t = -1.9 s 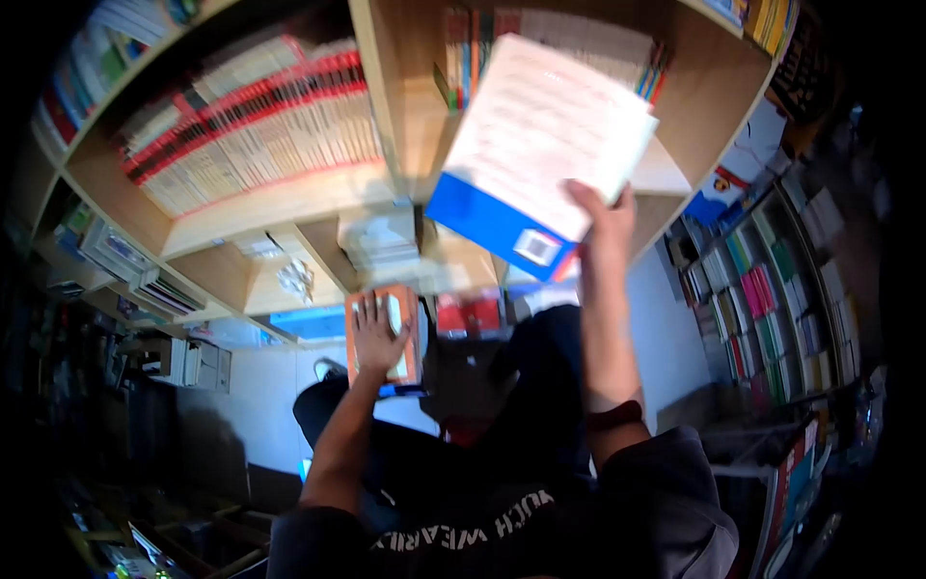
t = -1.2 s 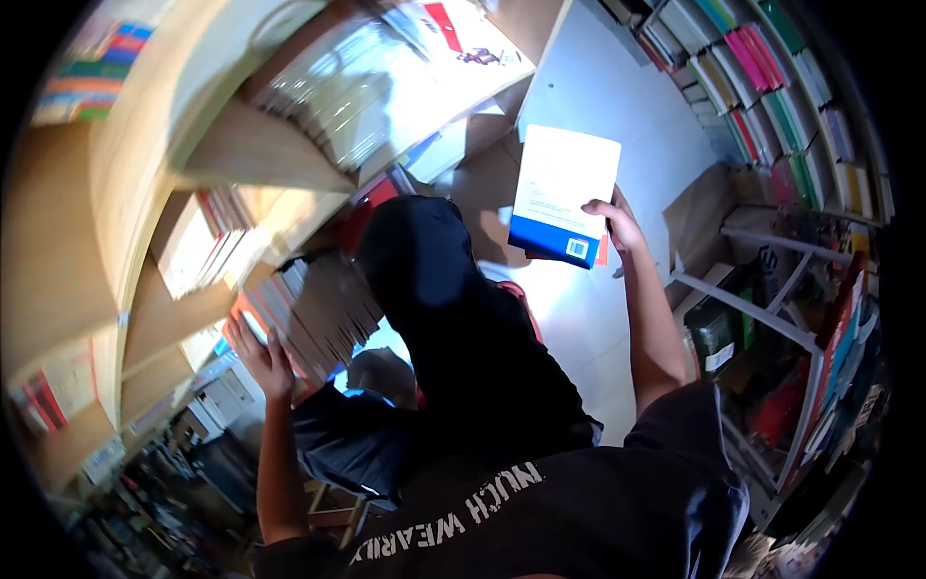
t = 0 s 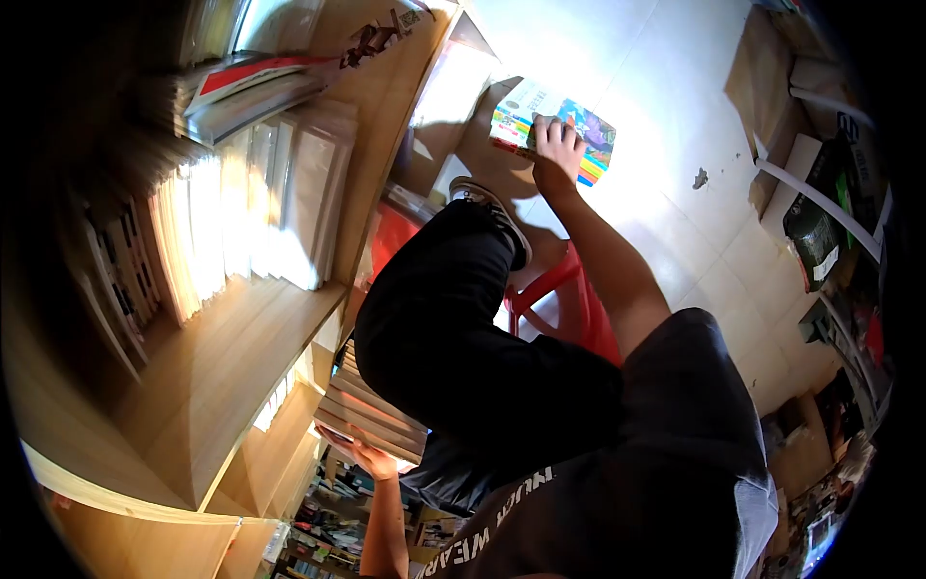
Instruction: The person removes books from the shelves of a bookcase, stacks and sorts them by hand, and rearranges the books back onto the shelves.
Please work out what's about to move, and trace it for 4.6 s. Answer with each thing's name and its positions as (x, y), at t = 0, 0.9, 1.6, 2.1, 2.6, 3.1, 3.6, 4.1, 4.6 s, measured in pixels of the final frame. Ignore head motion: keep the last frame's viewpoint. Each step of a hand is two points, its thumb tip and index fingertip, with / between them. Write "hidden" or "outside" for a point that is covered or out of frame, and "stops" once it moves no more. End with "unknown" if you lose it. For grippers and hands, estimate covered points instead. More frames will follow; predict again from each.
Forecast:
bunch of books with white and blue back cover: (550, 133) (528, 164) (515, 175) (512, 173) (512, 173) (502, 191) hidden hidden hidden
bunch of books with green covers: (91, 495) (91, 495) (91, 495) (91, 495) (91, 495) (91, 495) (91, 495) (91, 495) (79, 446)
right hand: (547, 147)/(542, 116) (542, 156)/(565, 123) (530, 182)/(541, 136) (511, 168)/(525, 127) (516, 166)/(536, 138) (515, 173)/(540, 163) (424, 328)/(429, 324) unknown

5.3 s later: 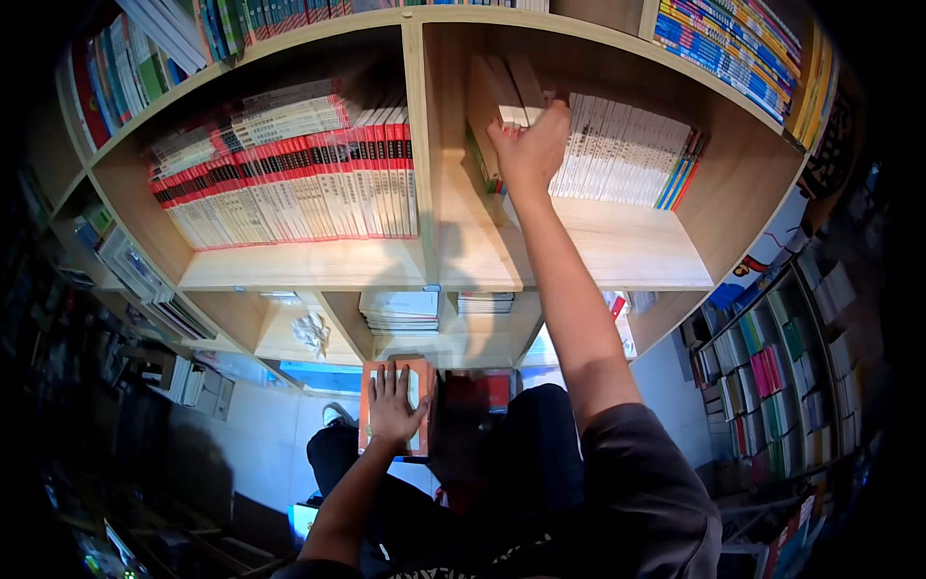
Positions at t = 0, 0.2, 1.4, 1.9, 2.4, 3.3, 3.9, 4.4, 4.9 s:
bunch of books with green covers: (506, 123) (514, 125) (670, 374) (604, 438) (567, 433) (546, 437) (530, 443) (535, 438) (541, 434)
right hand: (503, 113)/(551, 102) (501, 125)/(552, 115) (712, 370)/(718, 351) (603, 429)/(625, 430) (564, 423)/(579, 421) (527, 430)/(537, 422) (539, 446)/(545, 448) (543, 443)/(548, 445) (551, 445)/(572, 458)

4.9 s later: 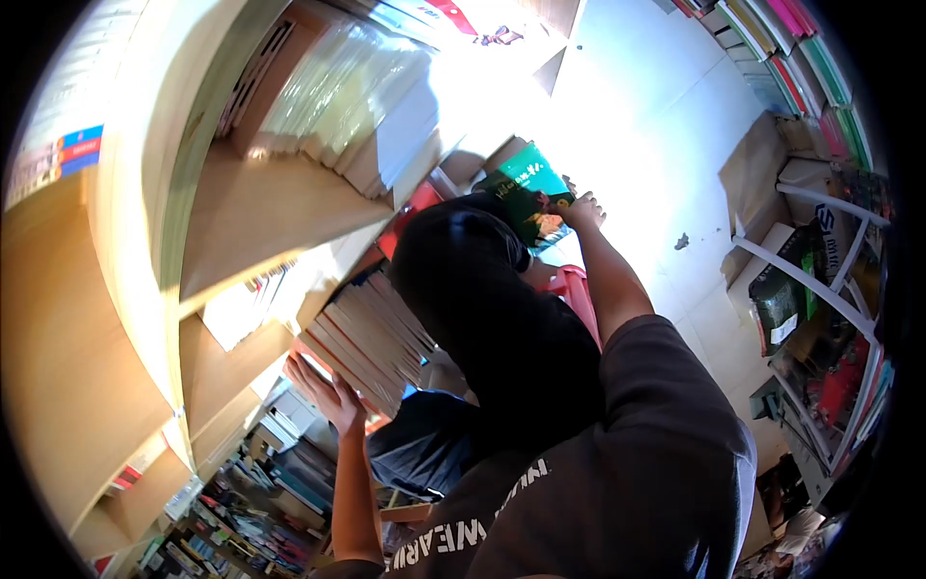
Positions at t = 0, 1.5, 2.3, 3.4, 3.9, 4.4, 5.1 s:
bunch of books with green covers: (530, 195) (490, 293) stops
bunch of white and blue Greek mythology books: hidden (37, 171) (31, 178) (53, 324) (106, 374) (143, 313) (169, 440)

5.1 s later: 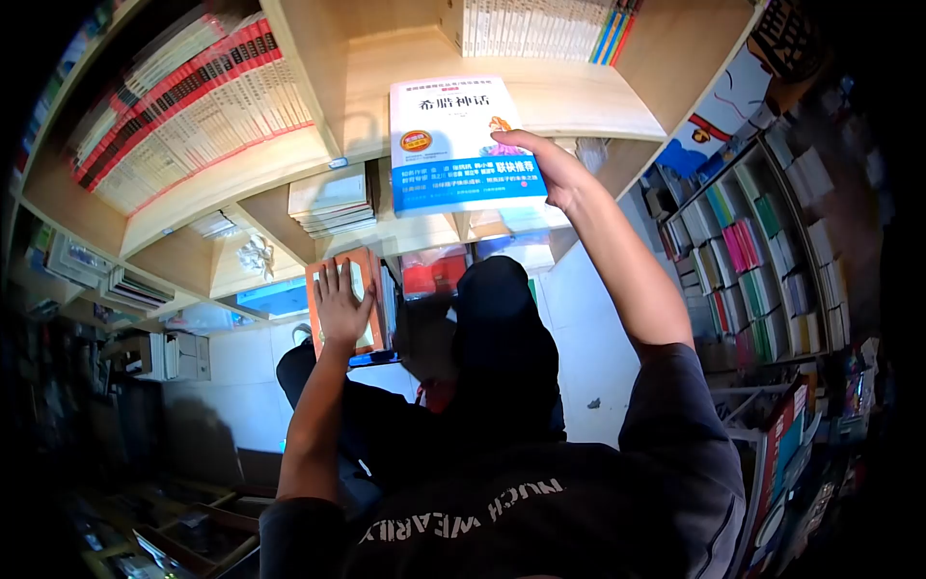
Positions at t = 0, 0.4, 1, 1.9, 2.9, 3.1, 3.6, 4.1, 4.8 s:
bunch of white and blue Greek mythology books: (463, 145) (587, 262) (548, 287) (530, 287) (520, 301) stops
right hand: (498, 136)/(484, 147) (613, 288)/(600, 275) (540, 318)/(537, 313) (535, 330)/(521, 328) (529, 372)/(529, 379) (540, 362)/(540, 368) (510, 267)/(515, 271) (432, 106)/(452, 107) (424, 97)/(461, 101)

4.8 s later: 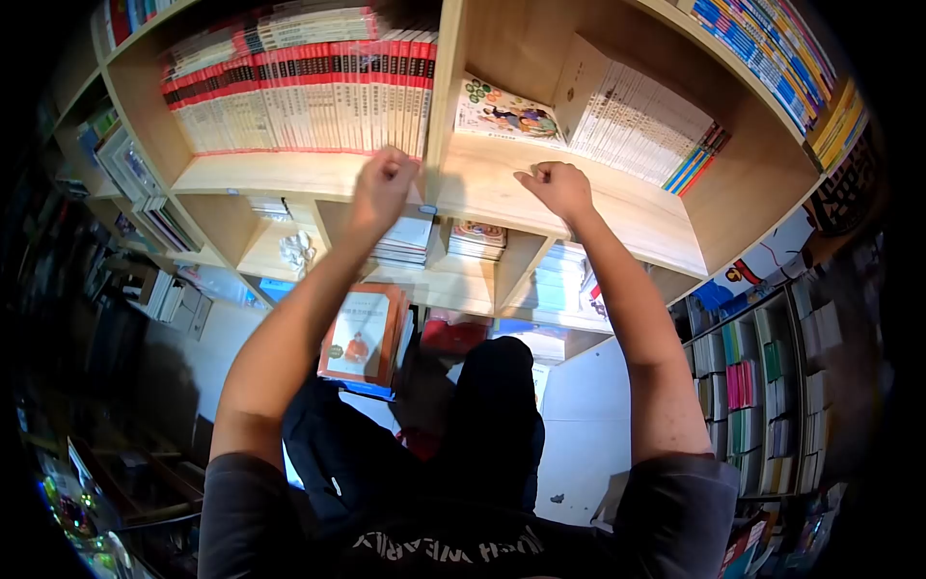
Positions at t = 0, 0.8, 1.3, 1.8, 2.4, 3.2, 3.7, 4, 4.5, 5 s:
bunch of white books with horse picture cover: (590, 101) (590, 101) (590, 101) (584, 98) (588, 96) (528, 99) (530, 99) (523, 108) (662, 251) (589, 373)
white book with colorful cartoon cover: (506, 114) (501, 107) (515, 99) (575, 85) (578, 81) hidden hidden hidden hidden hidden
left hand: (415, 166)/(415, 174) (405, 163)/(397, 170) (402, 164)/(391, 182) (402, 164)/(390, 184) (402, 163)/(390, 183) (401, 163)/(388, 182) (400, 162)/(387, 179) (402, 162)/(389, 179) (407, 160)/(392, 175) (475, 294)/(469, 274)
right hand: (519, 177)/(549, 193) (476, 135)/(502, 116) (488, 108)/(495, 91) (583, 94)/(616, 98) (577, 93)/(619, 99) (510, 103)/(541, 88) (522, 109)/(548, 95) (531, 144)/(568, 127) (665, 299)/(682, 272) (605, 396)/(609, 374)

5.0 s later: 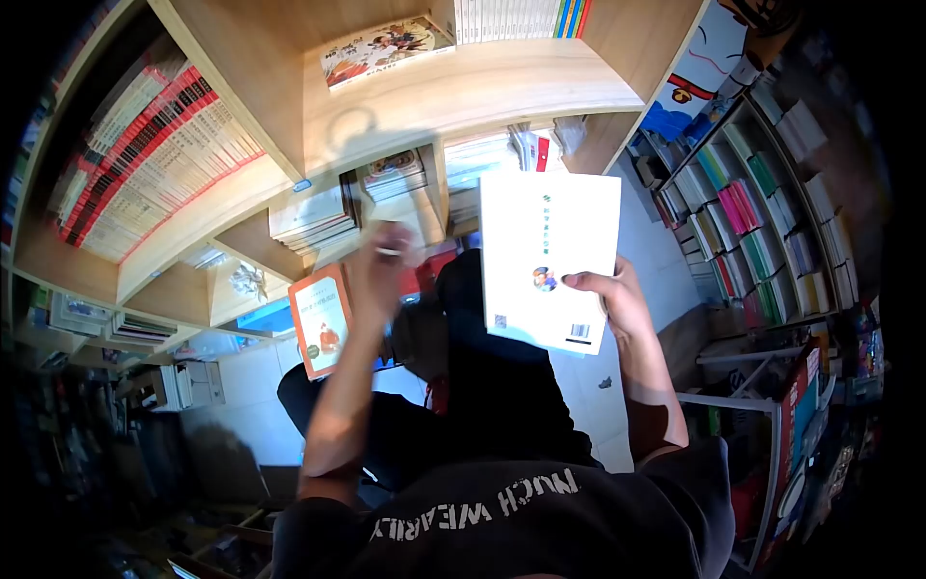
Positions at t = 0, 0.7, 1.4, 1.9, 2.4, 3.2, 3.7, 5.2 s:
bunch of white books with horse picture cover: (550, 261) (483, 309) (506, 316) (513, 283) (593, 258) (519, 292) (517, 291) (483, 263)
small stack of cream illustrated books: (386, 51) (386, 51) (386, 51) (386, 51) hidden hidden hidden (362, 41)
left hand: (388, 238)/(377, 221) (438, 307)/(462, 297) (476, 329)/(476, 310) (503, 308)/(468, 268) (313, 139)/(296, 131) (274, 164)/(263, 178) (280, 167)/(267, 177) (312, 168)/(297, 162)
right hand: (571, 282)/(572, 253) (532, 279)/(510, 274) (555, 248)/(519, 246) (529, 294)/(537, 260) (617, 249)/(603, 249) (531, 278)/(537, 281) (529, 284)/(548, 278) (367, 61)/(362, 36)

